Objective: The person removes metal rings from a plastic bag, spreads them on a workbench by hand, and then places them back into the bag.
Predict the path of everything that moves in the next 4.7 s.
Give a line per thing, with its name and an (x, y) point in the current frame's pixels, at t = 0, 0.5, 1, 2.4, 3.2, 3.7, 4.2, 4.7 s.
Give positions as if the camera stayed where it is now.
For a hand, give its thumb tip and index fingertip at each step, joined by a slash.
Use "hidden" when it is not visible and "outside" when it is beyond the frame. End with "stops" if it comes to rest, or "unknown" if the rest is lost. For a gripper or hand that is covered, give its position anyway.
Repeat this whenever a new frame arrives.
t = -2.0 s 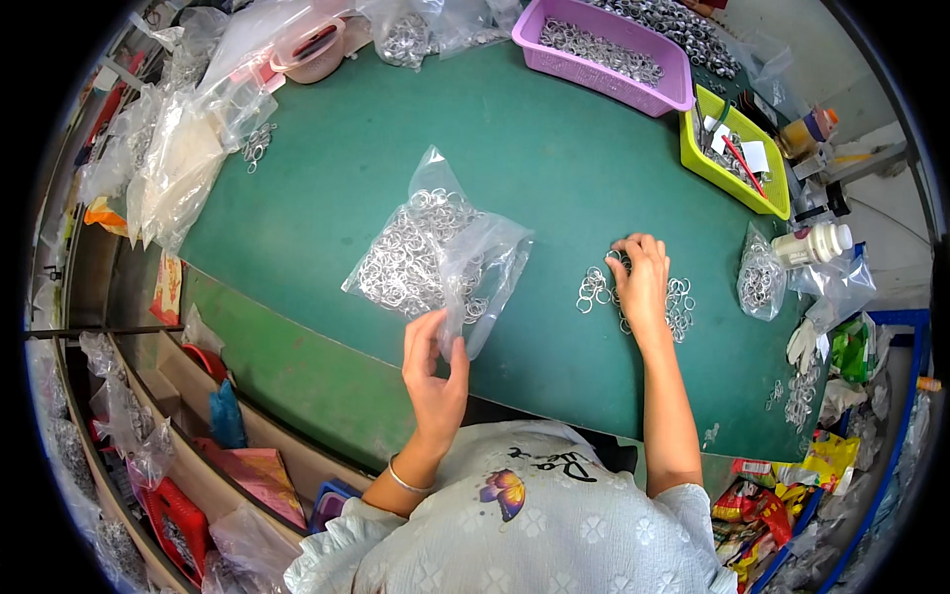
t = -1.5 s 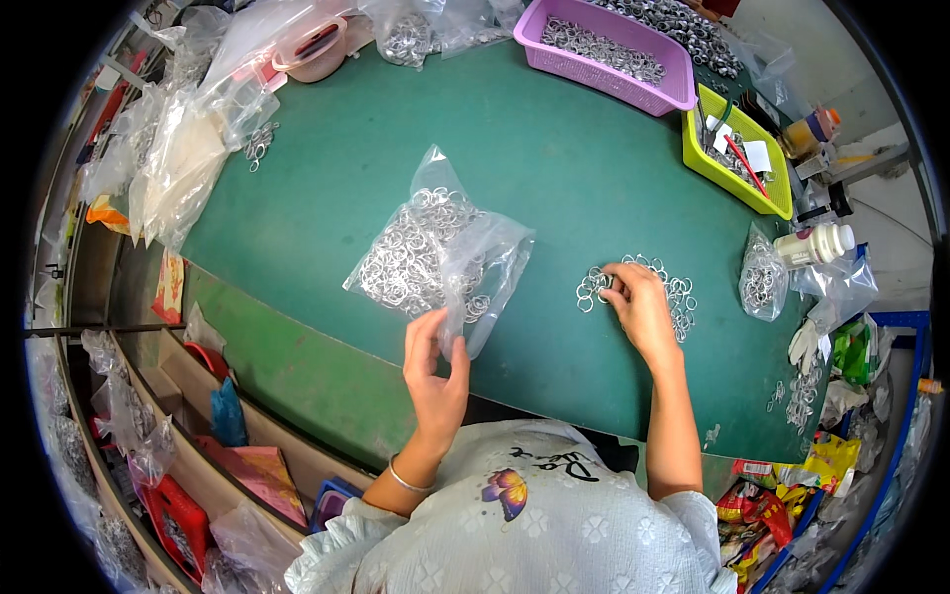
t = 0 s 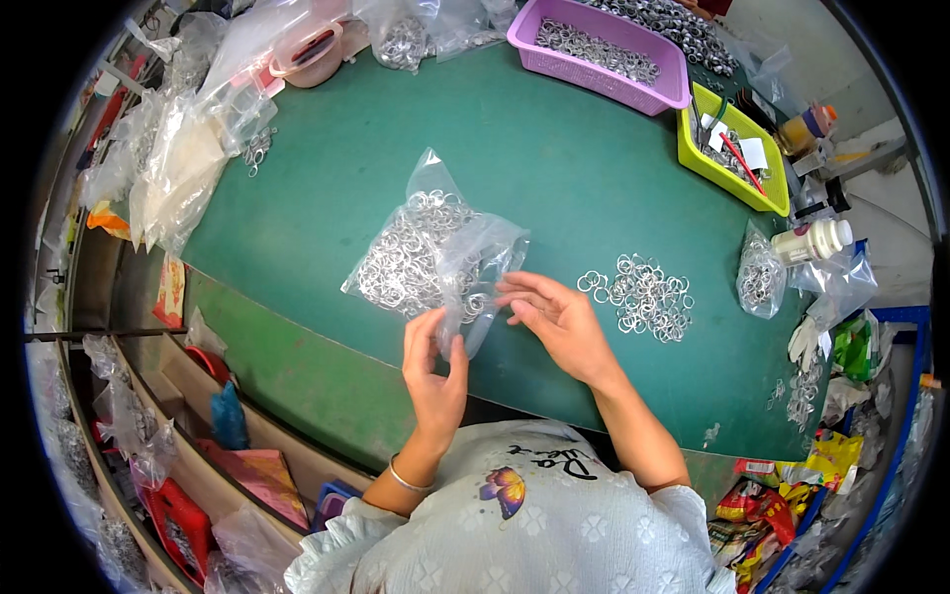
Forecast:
silver metal ring: hidden hidden hidden hidden (645, 290) (619, 297) (584, 299) hidden
right hand: (529, 293)/(522, 279) (595, 288)/(602, 278) (592, 282)/(589, 269) (559, 294)/(568, 267) (645, 293)/(646, 278) (626, 298)/(624, 286) (594, 301)/(588, 283) (555, 296)/(550, 278)

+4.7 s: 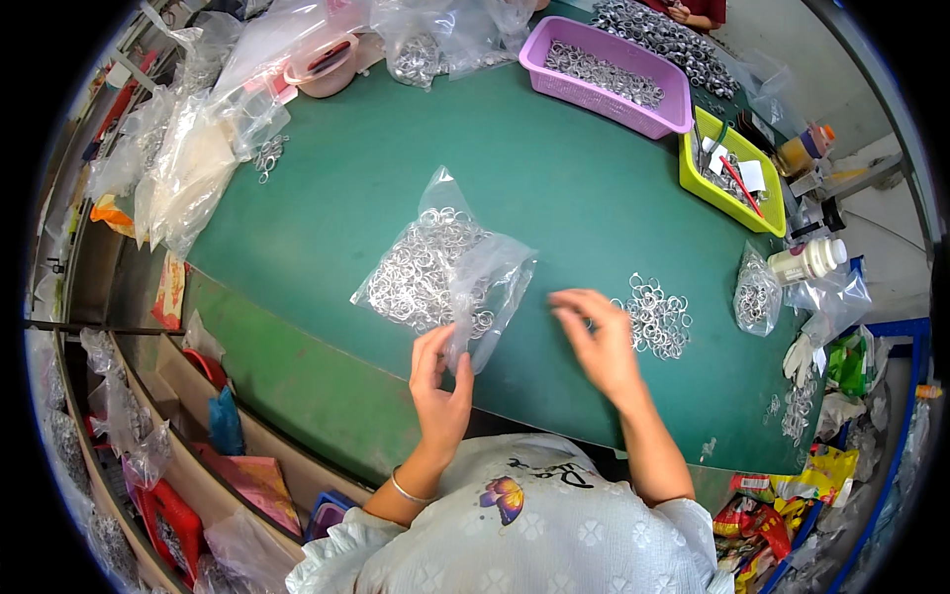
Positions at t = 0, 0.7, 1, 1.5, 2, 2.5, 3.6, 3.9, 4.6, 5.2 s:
pile of silver metal rings: (656, 316) (656, 316) (656, 316) (658, 317) (635, 320) stops
silver metal ring: hidden hidden hidden hidden (637, 305) (636, 319) (635, 323) (641, 324) hidden hidden
right hand: (562, 314)/(557, 296) (587, 328)/(590, 315) (583, 328)/(586, 318) (614, 303)/(625, 283) (635, 309)/(634, 306) (640, 329)/(640, 316) (639, 326)/(641, 321) (648, 321)/(644, 317) (641, 332)/(645, 318) (637, 336)/(632, 327)

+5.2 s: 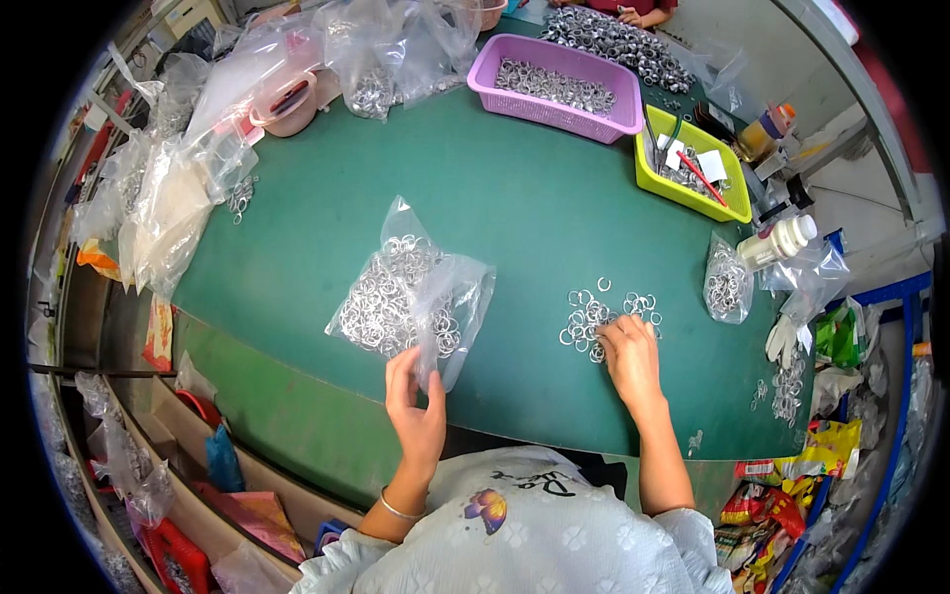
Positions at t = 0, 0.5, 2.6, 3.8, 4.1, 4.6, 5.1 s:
silver metal ring: (598, 333) (630, 327) hidden hidden hidden hidden hidden
silver metal ring: hidden hidden hidden hidden (606, 315) (568, 331) (483, 331)
right hand: (606, 338)/(600, 330) (628, 326)/(625, 322) (604, 330)/(607, 320) (576, 318)/(575, 302) (608, 316)/(610, 309) (579, 327)/(570, 316) (611, 288)/(618, 274)

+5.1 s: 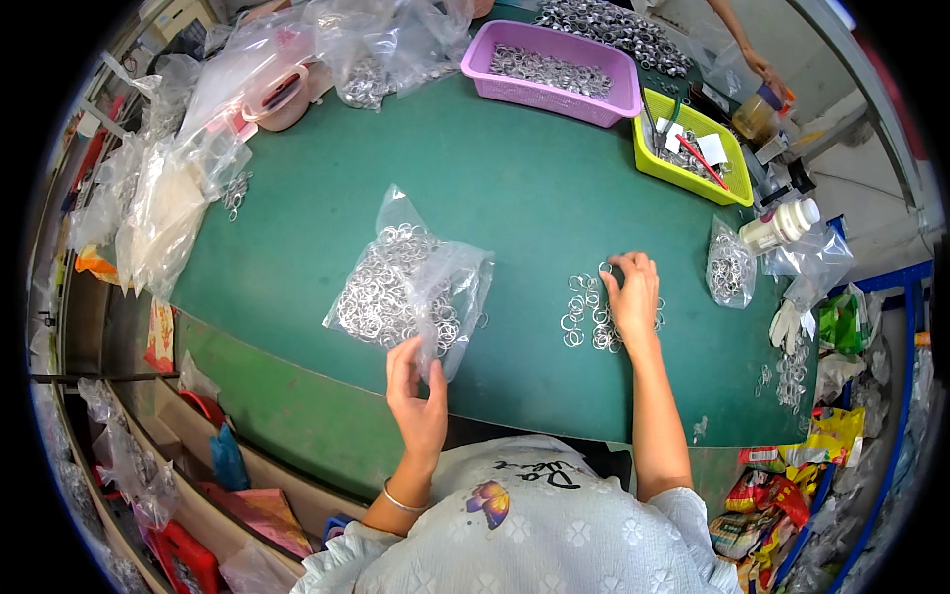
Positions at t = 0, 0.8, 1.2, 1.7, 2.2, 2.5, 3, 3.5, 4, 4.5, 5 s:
silver metal ring: (481, 319) (481, 319) (488, 308) (481, 296) (438, 279) hidden hidden hidden hidden hidden hidden
silver metal ring: (606, 269) (610, 290) (616, 297) (597, 308) (612, 300) (592, 283) (584, 310) hidden hidden hidden hidden
left hand: (435, 365)/(422, 337) (495, 371)/(500, 341) (488, 349)/(501, 322) (477, 346)/(492, 317) (452, 318)/(461, 296) (469, 351)/(490, 328) (421, 345)/(397, 316) (420, 349)/(403, 321) (421, 349)/(406, 320) (423, 347)/(411, 319) (420, 352)/(408, 326)
right hand: (611, 273)/(618, 259) (611, 289)/(607, 289) (620, 294)/(615, 293) (597, 308)/(591, 305) (612, 304)/(607, 294) (598, 297)/(598, 279) (586, 308)/(582, 305) (592, 304)/(599, 287) (591, 323)/(590, 308) (495, 347)/(490, 317) (601, 323)/(604, 310)

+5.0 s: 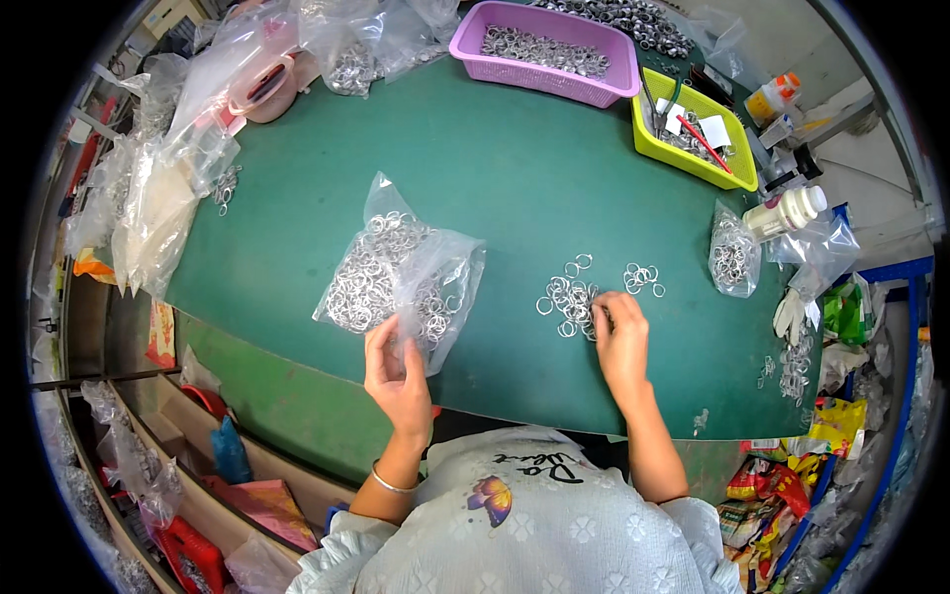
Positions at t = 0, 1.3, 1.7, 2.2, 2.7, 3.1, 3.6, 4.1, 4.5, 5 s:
silver metal ring: (597, 303) (618, 300) (454, 305) hidden hidden hidden hidden hidden hidden hidden
silver metal ring: hidden hidden hidden (600, 298) (577, 309) hidden hidden hidden hidden hidden
silver metal ring: hidden hidden hidden hidden hidden hidden (615, 288) (600, 288) (430, 307) hidden
right hand: (599, 311)/(603, 298) (625, 312)/(621, 283) (478, 319)/(467, 291) (602, 305)/(603, 296) (578, 309)/(571, 308) (536, 315)/(531, 289) (614, 292)/(616, 280) (602, 293)/(602, 286) (446, 322)/(436, 294) (612, 321)/(617, 300)

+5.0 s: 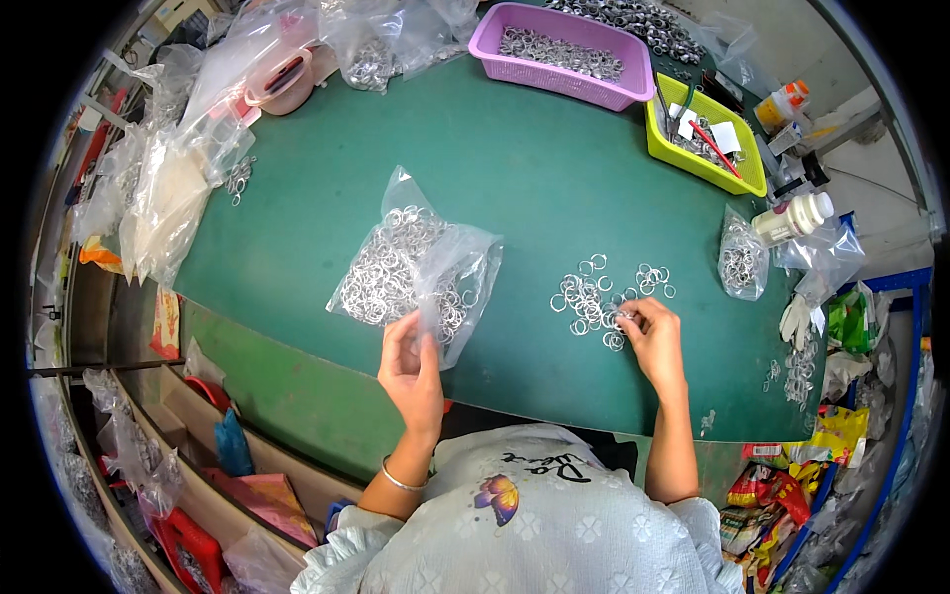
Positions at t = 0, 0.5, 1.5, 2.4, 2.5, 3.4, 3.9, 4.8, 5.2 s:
silver metal ring: (622, 315) (642, 301) hidden hidden hidden hidden hidden hidden hidden
silver metal ring: hidden hidden hidden (549, 301) (470, 296) hidden hidden hidden hidden
silver metal ring: hidden hidden hidden hidden hidden (618, 291) (470, 299) hidden hidden
right hand: (623, 321)/(628, 301) (644, 303)/(643, 292) (535, 311)/(531, 288) (553, 306)/(547, 290) (493, 314)/(483, 292) (621, 297)/(621, 284) (510, 324)/(506, 302) (592, 276)/(598, 273) (548, 278)/(548, 263)

